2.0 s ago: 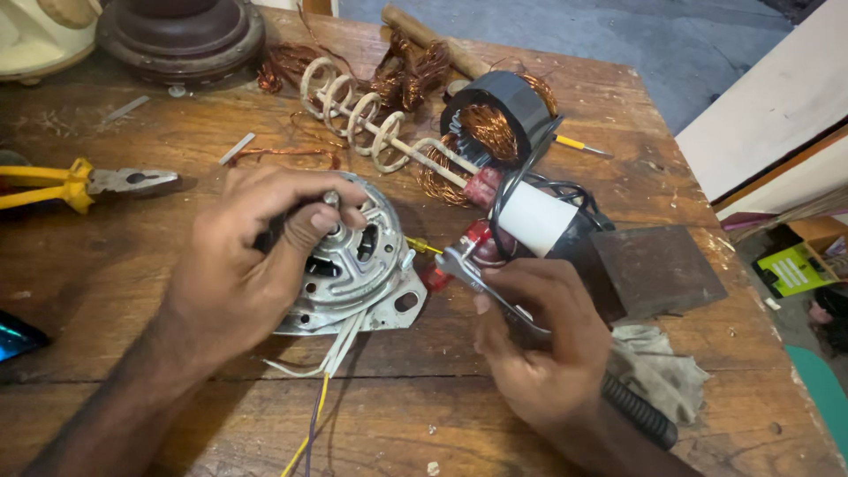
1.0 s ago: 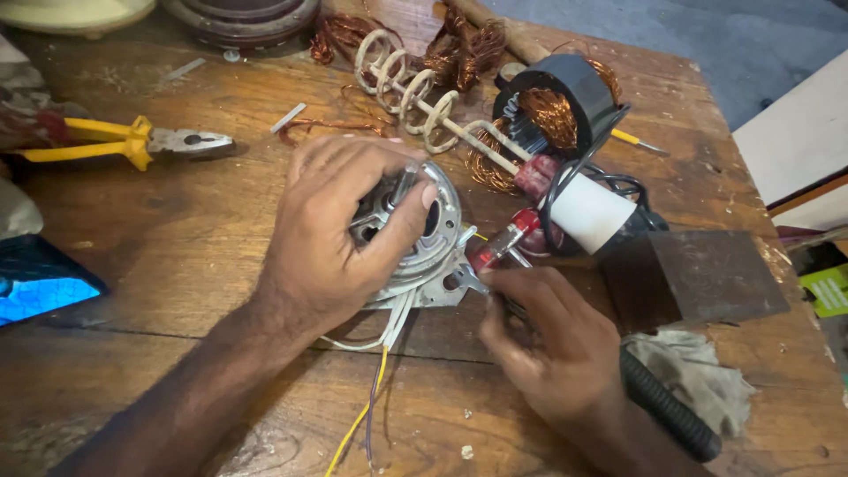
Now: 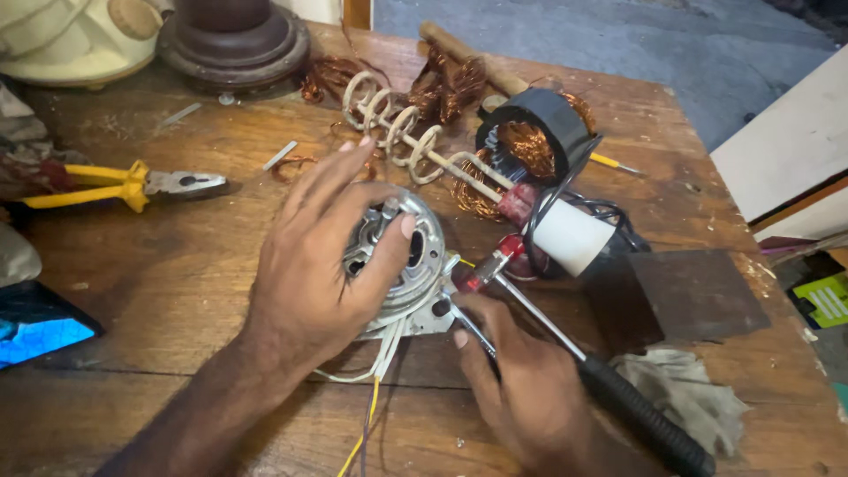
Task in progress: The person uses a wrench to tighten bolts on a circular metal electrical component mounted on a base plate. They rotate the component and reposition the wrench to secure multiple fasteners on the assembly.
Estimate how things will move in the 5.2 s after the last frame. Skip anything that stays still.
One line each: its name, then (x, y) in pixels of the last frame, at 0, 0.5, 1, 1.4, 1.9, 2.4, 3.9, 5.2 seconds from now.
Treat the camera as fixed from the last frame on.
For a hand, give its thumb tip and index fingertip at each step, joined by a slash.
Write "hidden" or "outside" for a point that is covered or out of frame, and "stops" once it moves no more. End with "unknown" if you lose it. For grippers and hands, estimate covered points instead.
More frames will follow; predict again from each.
round silver motor with base plate and wires: (380, 265) (384, 265) (382, 266) (381, 264) (381, 263) (379, 265) (366, 254) (384, 259)
silver open-end wrench: (480, 337) (469, 322) (484, 334) (486, 323) (560, 284) (516, 288) (465, 330) (459, 337)
left hand: (404, 228)/(391, 190) (400, 227)/(380, 179) (401, 233)/(390, 182) (391, 222)/(401, 186) (396, 225)/(410, 197) (398, 222)/(404, 190) (375, 195)/(355, 194) (362, 204)/(354, 192)
right hand: (464, 338)/(466, 297) (480, 346)/(469, 305) (475, 347)/(468, 312) (503, 341)/(499, 317) (577, 314)/(581, 274) (563, 335)/(560, 301) (489, 357)/(488, 316) (472, 349)/(469, 324)

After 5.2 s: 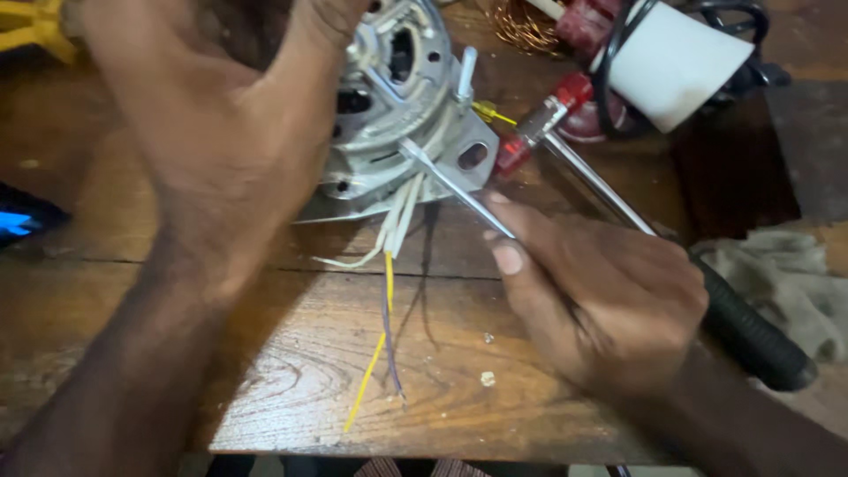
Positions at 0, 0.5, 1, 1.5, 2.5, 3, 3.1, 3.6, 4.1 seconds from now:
round silver motor with base plate and wires: (378, 106) (378, 101) (345, 89) (333, 90) (362, 109) (342, 112) (345, 110) (350, 110) (362, 113)
silver open-end wrench: (490, 219) (503, 231) (513, 209) (501, 207) (542, 194) (540, 196) (538, 196) (545, 192) (655, 147)
left hand: (325, 2)/outside outside outside/(292, 5) outside (366, 11)/(331, 5) (322, 9)/(337, 13) (320, 24)/(345, 12) (331, 23)/(357, 4) (382, 18)/(356, 26)
right hand: (509, 235)/(505, 202) (504, 254)/(514, 263) (506, 227)/(518, 221) (510, 243)/(527, 216) (550, 224)/(564, 219) (537, 225)/(556, 223) (536, 222)/(554, 222) (546, 223)/(559, 218) (567, 243)/(575, 221)

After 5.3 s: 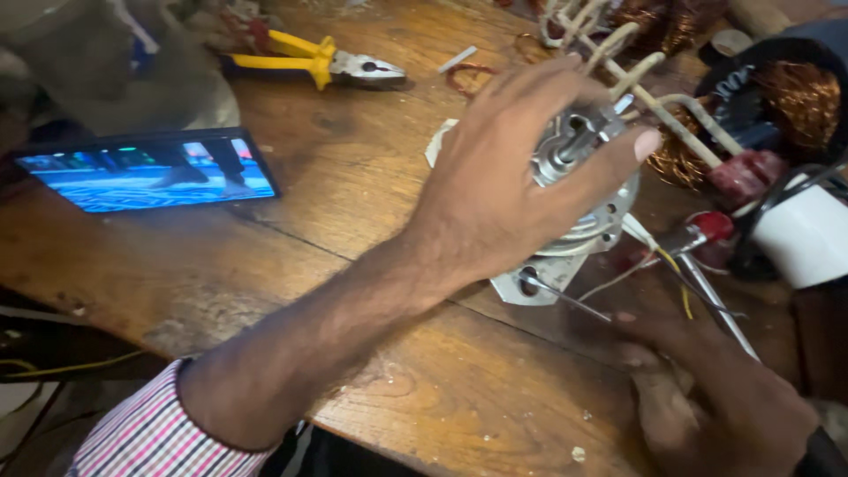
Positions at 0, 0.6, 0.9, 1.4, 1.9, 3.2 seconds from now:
left hand: (639, 156)/(601, 117) (617, 144)/(590, 101) (601, 123)/(579, 111) (600, 139)/(584, 117) (596, 142)/(582, 112) (608, 141)/(636, 118)
right hand: (628, 355)/(630, 318) (622, 326)/(622, 307) (634, 309)/(646, 283) (643, 310)/(634, 301) (639, 321)/(646, 288) (647, 330)/(652, 305)

